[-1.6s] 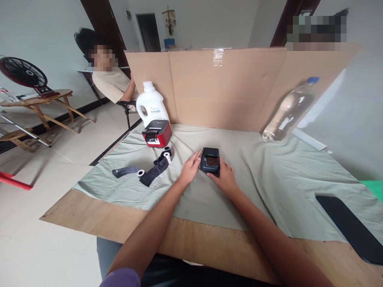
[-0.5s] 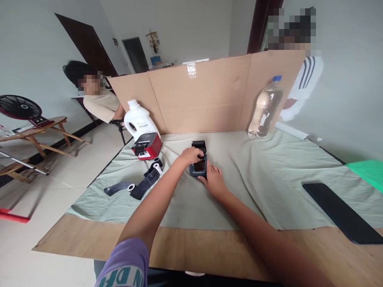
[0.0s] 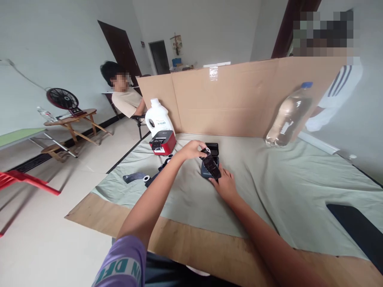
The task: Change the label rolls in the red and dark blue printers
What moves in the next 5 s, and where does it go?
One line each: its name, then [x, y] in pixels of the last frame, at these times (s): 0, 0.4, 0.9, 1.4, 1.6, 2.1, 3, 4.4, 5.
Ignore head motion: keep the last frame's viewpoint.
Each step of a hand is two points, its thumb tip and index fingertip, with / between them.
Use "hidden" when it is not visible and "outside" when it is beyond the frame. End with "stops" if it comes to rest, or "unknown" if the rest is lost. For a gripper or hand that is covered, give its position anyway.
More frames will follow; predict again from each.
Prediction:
black label roll: [209, 161] [148, 158] [150, 160] [148, 163] stops
black label roll: [168, 160] [168, 160] [168, 160] [168, 160] [169, 160] [187, 157] [197, 156] [187, 170] [193, 163]
left hand: [206, 156]/[206, 151] [146, 160]/[143, 157] [147, 163]/[140, 163] [156, 159]/[150, 151] [167, 164]/[170, 155] [188, 159]/[186, 148] [187, 166]/[188, 157] [185, 175]/[192, 162] [183, 163]/[188, 162]
right hand: [212, 177]/[218, 165] [212, 177]/[219, 164] [211, 177]/[218, 164] [211, 177]/[218, 164] [211, 177]/[219, 164] [211, 168]/[211, 160] [201, 152]/[201, 150] [193, 170]/[188, 162] [198, 158]/[197, 148]

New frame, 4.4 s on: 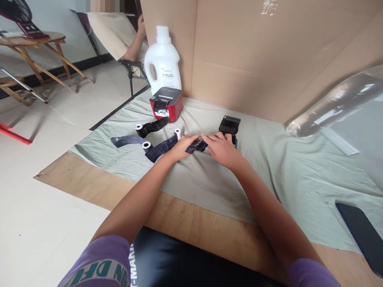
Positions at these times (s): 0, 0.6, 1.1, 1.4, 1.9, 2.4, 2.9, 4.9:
dark blue label printer: [229, 134] [229, 134] [229, 134] [228, 145] [228, 145] [229, 143] [229, 145] [311, 149]
black label roll: [197, 144] [209, 138] [225, 141] [227, 142] [225, 140] [229, 145] hidden hidden
left hand: [194, 150]/[205, 137] [197, 136]/[202, 136] [219, 153]/[217, 140] [218, 155]/[219, 143] [218, 154]/[223, 144] [221, 156]/[227, 150] [220, 156]/[227, 151] [312, 162]/[307, 141]
right hand: [208, 147]/[202, 135] [219, 134]/[219, 121] [227, 132]/[220, 127] [228, 135]/[222, 132] [229, 134]/[228, 134] [237, 133]/[234, 131] [234, 139]/[234, 134] [323, 154]/[319, 151]

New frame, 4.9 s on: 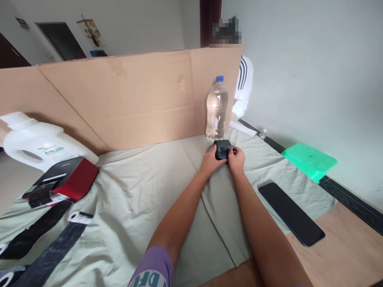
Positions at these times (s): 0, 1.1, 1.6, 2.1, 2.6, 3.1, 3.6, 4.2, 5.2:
red and black label printer: [65, 180] [65, 181] [70, 178] [103, 169] [153, 187] [153, 187] [152, 188] [152, 188] [153, 192]
left hand: [227, 160]/[217, 144] [21, 190]/[32, 192] [31, 185]/[48, 180] [50, 189]/[54, 168] [128, 204]/[127, 184] [129, 205]/[127, 184] [126, 206]/[127, 187] [117, 197]/[130, 199] [117, 203]/[127, 197]
right hand: [231, 149]/[230, 146] [84, 180]/[89, 171] [68, 193]/[83, 166] [98, 196]/[102, 166] [151, 210]/[154, 183] [151, 211]/[157, 184] [154, 210]/[161, 179] [155, 209]/[161, 180] [161, 185]/[167, 162]

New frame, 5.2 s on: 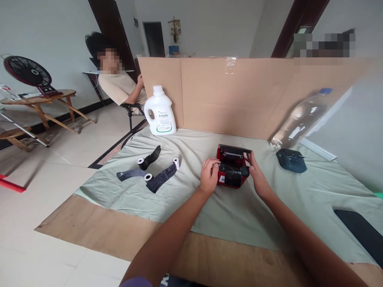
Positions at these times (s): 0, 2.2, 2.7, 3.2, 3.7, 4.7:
red and black label printer: [232, 168] [229, 158] [228, 162] [230, 162] [237, 162] [237, 162]
black label roll: [232, 170] [166, 155] stops
black label roll: [163, 176] [163, 176] [167, 173] [164, 167] [183, 157] [239, 158]
left hand: [216, 163]/[221, 163] [222, 163]/[219, 153] [217, 164]/[220, 158] [216, 164]/[222, 159] [216, 162]/[214, 158] [234, 169]/[224, 155]
right hand: [250, 165]/[252, 150] [169, 149]/[165, 140] [176, 166]/[176, 164] [176, 166]/[179, 167] [198, 164]/[197, 152] [240, 146]/[238, 137]

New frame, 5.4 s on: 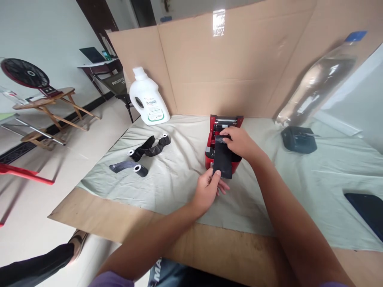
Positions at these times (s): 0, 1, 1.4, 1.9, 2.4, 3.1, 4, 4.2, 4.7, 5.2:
red and black label printer: [224, 147] [224, 147] [224, 147] [224, 147] [224, 149] [223, 151] [224, 151] [222, 152] [195, 121] [157, 121]
left hand: [222, 169]/[221, 178] [219, 163]/[220, 175] [218, 163]/[220, 175] [218, 163]/[221, 174] [219, 165]/[221, 176] [214, 166]/[216, 177] [211, 146]/[210, 142] [210, 145]/[211, 141] unknown
right hand: [225, 138]/[218, 136] [225, 139]/[217, 137] [226, 140]/[219, 137] [222, 142]/[218, 143] [238, 127]/[232, 125] [234, 145]/[233, 135] [236, 147]/[235, 135] [239, 149]/[238, 141] [201, 137]/[208, 113] [158, 130]/[163, 112]

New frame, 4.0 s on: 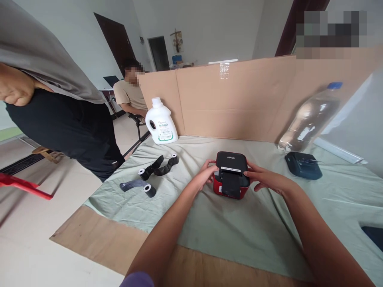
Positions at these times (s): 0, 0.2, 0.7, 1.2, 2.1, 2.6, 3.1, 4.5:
dark blue label printer: [303, 166] [303, 166] [303, 166] [303, 166] [303, 166] [300, 163] [230, 167] [223, 173]
red and black label printer: [231, 175] [230, 175] [206, 146] [168, 143] [166, 147] stops
right hand: [243, 171]/[240, 159] [246, 174]/[243, 165] [209, 161]/[216, 139] [168, 151]/[173, 135] [281, 183]/[283, 181] [291, 169]/[314, 169] [225, 175]/[240, 169] [220, 185]/[234, 169]

